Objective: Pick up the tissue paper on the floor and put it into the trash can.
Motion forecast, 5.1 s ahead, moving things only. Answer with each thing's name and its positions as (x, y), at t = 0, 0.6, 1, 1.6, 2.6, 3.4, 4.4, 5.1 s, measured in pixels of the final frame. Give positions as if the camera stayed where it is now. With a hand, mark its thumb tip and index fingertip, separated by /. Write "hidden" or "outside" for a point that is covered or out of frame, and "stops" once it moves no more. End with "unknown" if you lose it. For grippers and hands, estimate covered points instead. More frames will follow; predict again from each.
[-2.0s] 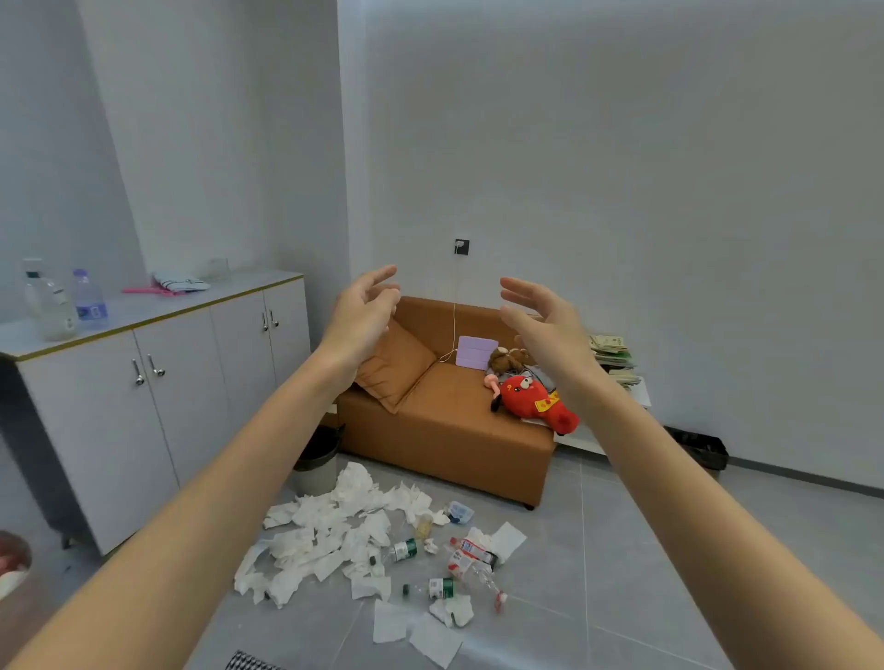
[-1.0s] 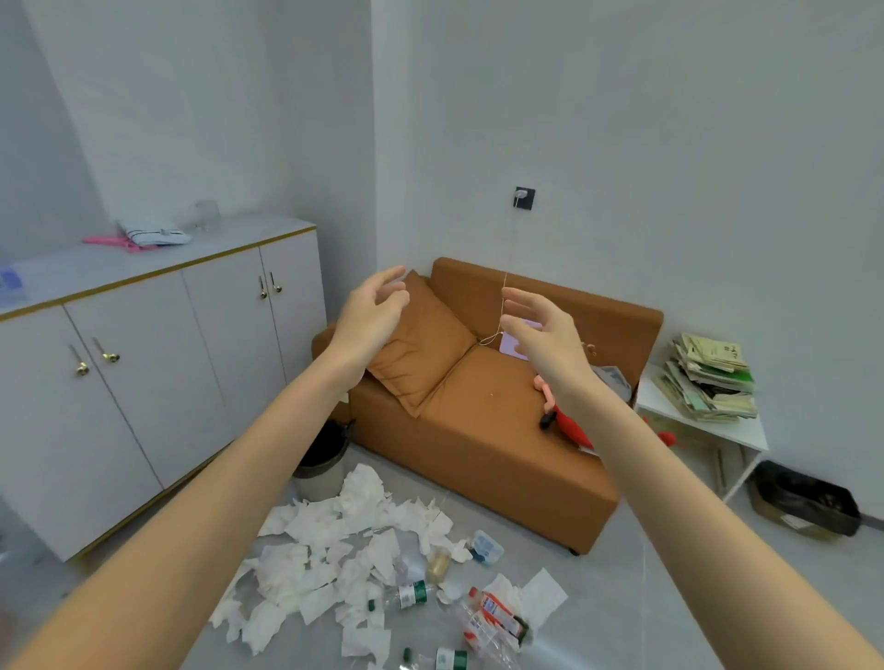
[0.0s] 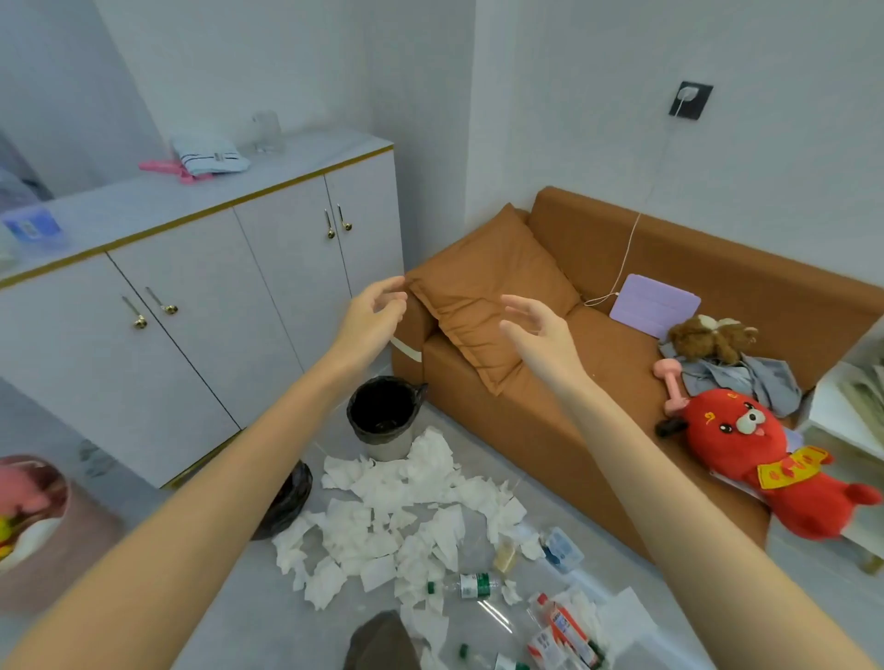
wide mesh trash can with black liner: (280, 500) (280, 500) (280, 500) (280, 500) (280, 500) (252, 503) (262, 530) (262, 530)
flat white tissue: hidden (345, 513) (345, 513) (345, 513) hidden hidden hidden (308, 570)
left hand: (400, 296)/(404, 273) (361, 303)/(372, 294) (378, 361)/(388, 353) (366, 424)/(373, 416) (332, 472)/(338, 459) (269, 529)/(268, 507) (280, 563)/(289, 553) (300, 588)/(298, 554)
right hand: (503, 322)/(499, 295) (407, 340)/(413, 327) (406, 388)/(413, 377) (399, 446)/(404, 437) (360, 484)/(364, 473) (329, 544)/(327, 535) (331, 566)/(326, 561) (322, 565)/(316, 567)

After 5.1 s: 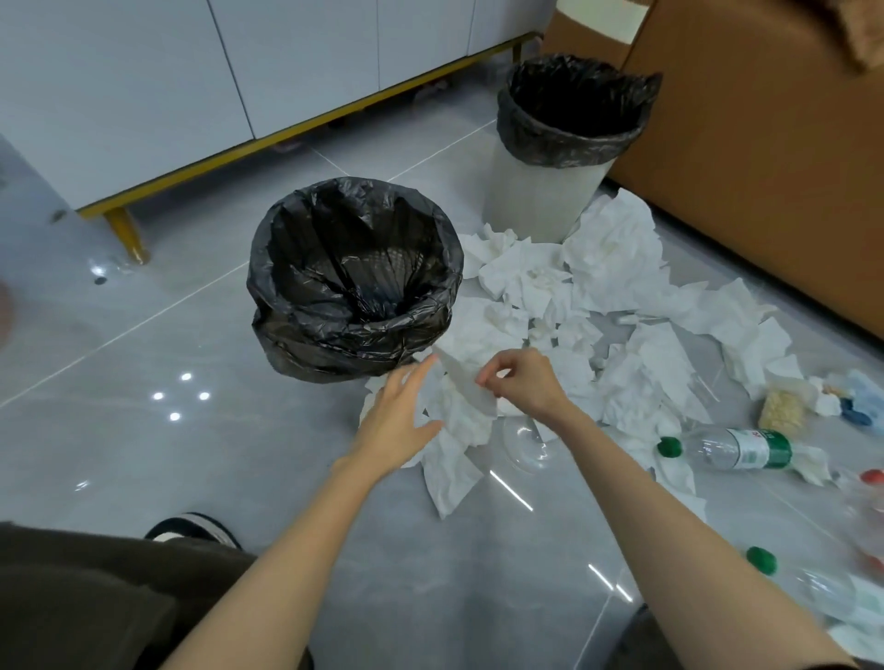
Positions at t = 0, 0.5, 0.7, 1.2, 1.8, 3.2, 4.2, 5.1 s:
wide mesh trash can with black liner: (355, 276) (355, 276) (355, 276) (355, 276) (355, 276) (355, 276) (355, 276) (323, 274)
flat white tissue: (470, 383) (423, 367) (417, 362) (426, 353) (385, 290) hidden hidden hidden
creased white tissue: (449, 477) (449, 477) (436, 478) (443, 434) (399, 287) (399, 287) hidden hidden
crumpled white tissue bunch: hidden hidden hidden (415, 399) (415, 399) (465, 411) (466, 274) (321, 279)
left hand: (440, 421)/(431, 353) (406, 372)/(433, 363) (393, 359)/(434, 351) (386, 362)/(445, 351) (374, 297)/(356, 221) (454, 392)/(438, 393) (449, 311)/(456, 290) (338, 325)/(354, 287)
right hand: (489, 379)/(479, 381) (465, 422)/(455, 410) (433, 485)/(413, 441) (441, 433)/(440, 429) (438, 278)/(439, 239) (469, 376)/(481, 377) (503, 284)/(511, 271) (414, 311)/(411, 269)

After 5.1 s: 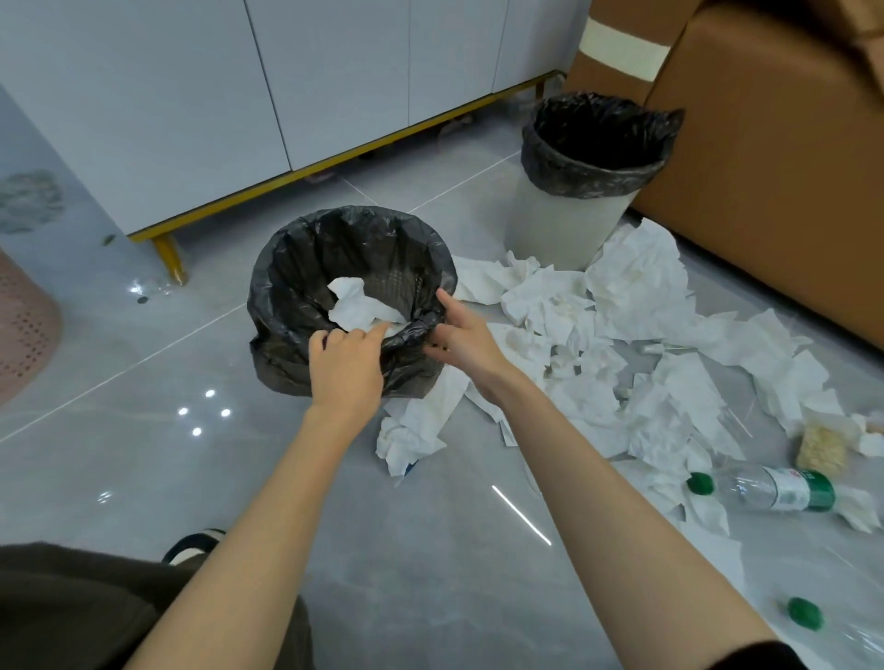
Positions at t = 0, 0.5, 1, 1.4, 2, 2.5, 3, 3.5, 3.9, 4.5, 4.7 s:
long crumpled white tissue: (410, 434) (410, 434) (413, 426) (426, 445) (408, 493) (464, 379) (331, 293) (331, 293) (331, 293) hidden hidden
white tissue sheet: hidden hidden (489, 379) (494, 397) (483, 507) (535, 335) (407, 241) (404, 253) (400, 246) (407, 241) (380, 234)
left hand: (365, 348)/(381, 311) (419, 401)/(444, 385) (405, 463)/(409, 435) (413, 449)/(413, 425) (405, 490)/(413, 461) (456, 357)/(471, 351) (347, 300)/(334, 249) (381, 311)/(378, 280) (391, 289)/(390, 263) (354, 279)/(351, 250) (345, 285)/(342, 255)
right hand: (439, 336)/(437, 295) (492, 379)/(481, 364) (445, 403)/(431, 393) (516, 384)/(515, 376) (515, 523)/(503, 495) (528, 345)/(550, 338) (418, 276)/(434, 265) (463, 300)/(457, 278) (444, 237)/(440, 247) (420, 252)/(410, 258) (395, 258)/(384, 245)

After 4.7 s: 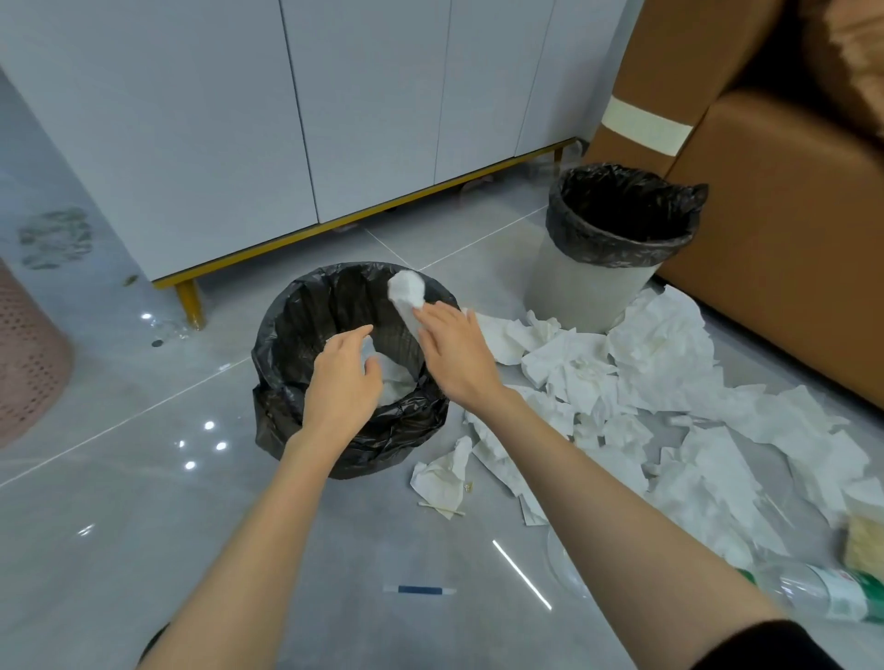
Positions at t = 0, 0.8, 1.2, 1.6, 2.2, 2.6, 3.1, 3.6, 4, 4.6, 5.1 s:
white tissue sheet: (407, 298) (362, 372) (362, 372) (362, 372) (362, 372) (362, 372) (362, 372) hidden hidden hidden hidden
thin blue and white strip: (420, 590) (420, 590) (418, 585) (484, 529) (440, 507) hidden hidden hidden (370, 391) stops
small crumpled white tissue: (442, 479) (442, 479) (442, 479) (447, 482) (439, 527) (451, 507) (478, 334) (391, 361) (391, 361) hidden hidden
white tissue sheet: (616, 531) (616, 531) (616, 531) (616, 531) (616, 531) (616, 531) (616, 531) (616, 531) (616, 531) (601, 520) (615, 482)
left hand: (370, 352)/(369, 319) (427, 488)/(442, 468) (402, 539)/(412, 503) (426, 518)/(435, 492) (420, 538)/(425, 523) (438, 517)/(437, 512) (481, 355)/(485, 354) (370, 361)/(364, 344) (505, 400)/(511, 381) (478, 515)/(479, 507) (525, 493)/(527, 455)
right hand: (423, 325)/(412, 310) (470, 542)/(466, 537) (441, 579)/(438, 571) (501, 536)/(500, 543) (449, 498)/(451, 500) (478, 499)/(477, 504) (506, 353)/(503, 353) (444, 361)/(429, 336) (564, 451)/(555, 435) (595, 542)/(611, 522) (591, 484)/(586, 482)

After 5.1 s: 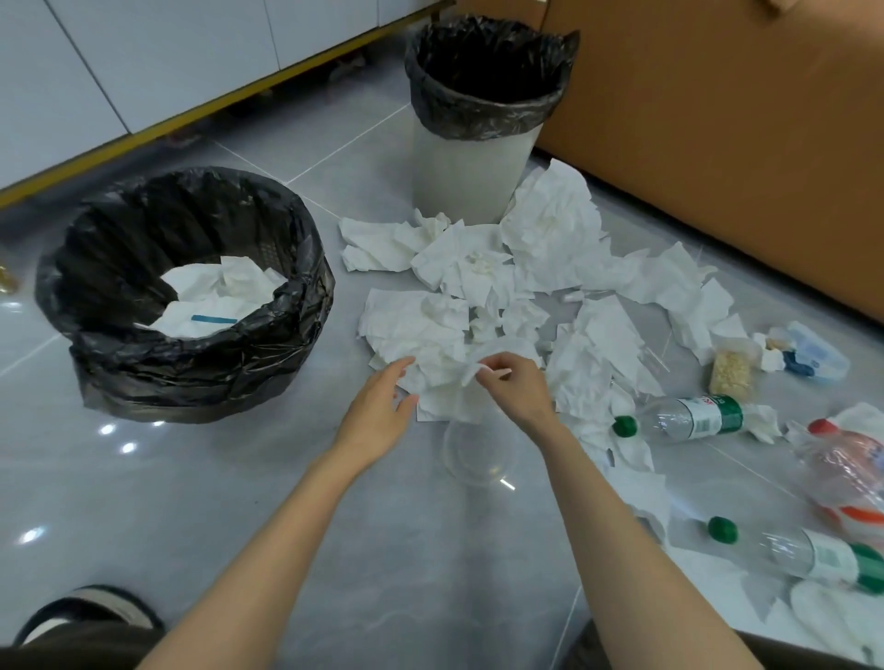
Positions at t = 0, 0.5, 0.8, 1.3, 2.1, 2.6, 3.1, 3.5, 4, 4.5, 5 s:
white tissue sheet: (495, 362) (418, 386) (405, 408) (389, 419) (374, 452) (391, 384) (237, 258) (179, 289) stops
clear round plastic lid: (478, 450) (478, 450) (478, 450) (436, 432) (430, 451) (460, 380) (314, 268) (248, 279) stops
square white tissue: hidden hidden hidden (417, 418) (417, 418) (417, 418) (417, 418) (417, 418) (417, 418) (403, 438) (408, 456)
left hand: (413, 393)/(414, 356) (407, 373)/(402, 349) (395, 390)/(392, 384) (370, 425)/(375, 405) (345, 449)/(367, 434) (360, 384)/(376, 367) (172, 264)/(188, 231) (217, 258)/(208, 216) (381, 390)/(389, 370) (390, 453)/(393, 413) (401, 459)/(398, 407)
right hand: (479, 369)/(476, 370) (425, 380)/(430, 378) (419, 421)/(422, 422) (446, 416)/(461, 391) (453, 456)/(460, 459) (499, 365)/(490, 364) (356, 257)/(348, 259) (336, 257)/(334, 243) (449, 416)/(448, 398) (448, 418)/(431, 402) (501, 416)/(489, 383)

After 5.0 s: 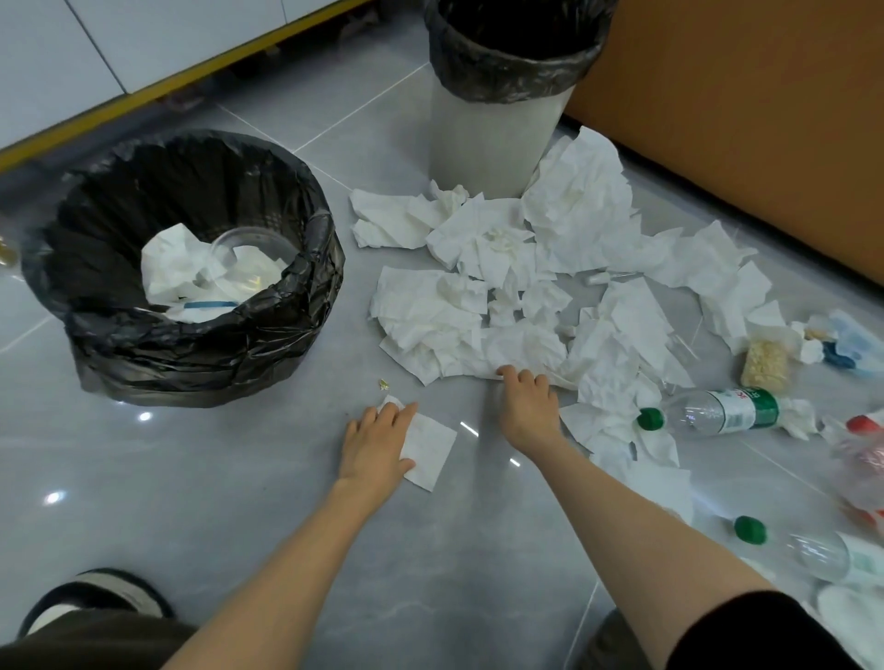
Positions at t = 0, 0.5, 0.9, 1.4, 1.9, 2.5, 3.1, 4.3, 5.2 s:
square white tissue: (421, 445) (406, 455) (384, 465) (385, 353) (217, 218) (199, 286) stops
creased white tissue: (472, 362) (443, 403) (432, 415) (436, 304) (258, 219) (244, 269) stops
small crumpled white tissue: (525, 348) (525, 348) (525, 348) (525, 348) hidden hidden (509, 436) (385, 409) (391, 459)
crumpled white tissue: hidden hidden hidden hidden hidden hidden (448, 335) (442, 339) (468, 410)
left hand: (414, 448)/(411, 393) (392, 446)/(392, 426) (364, 462)/(373, 443) (362, 359)/(377, 337) (186, 243)/(181, 206) (352, 255)/(363, 216) (417, 411)/(422, 384) (377, 403)/(379, 383) (379, 432)/(393, 419)
right hand: (519, 406)/(507, 369) (456, 435)/(467, 441) (447, 452)/(441, 407) (428, 314)/(427, 314) (271, 232)/(269, 241) (439, 302)/(428, 280) (541, 404)/(531, 395) (455, 375)/(449, 366) (505, 385)/(483, 377)

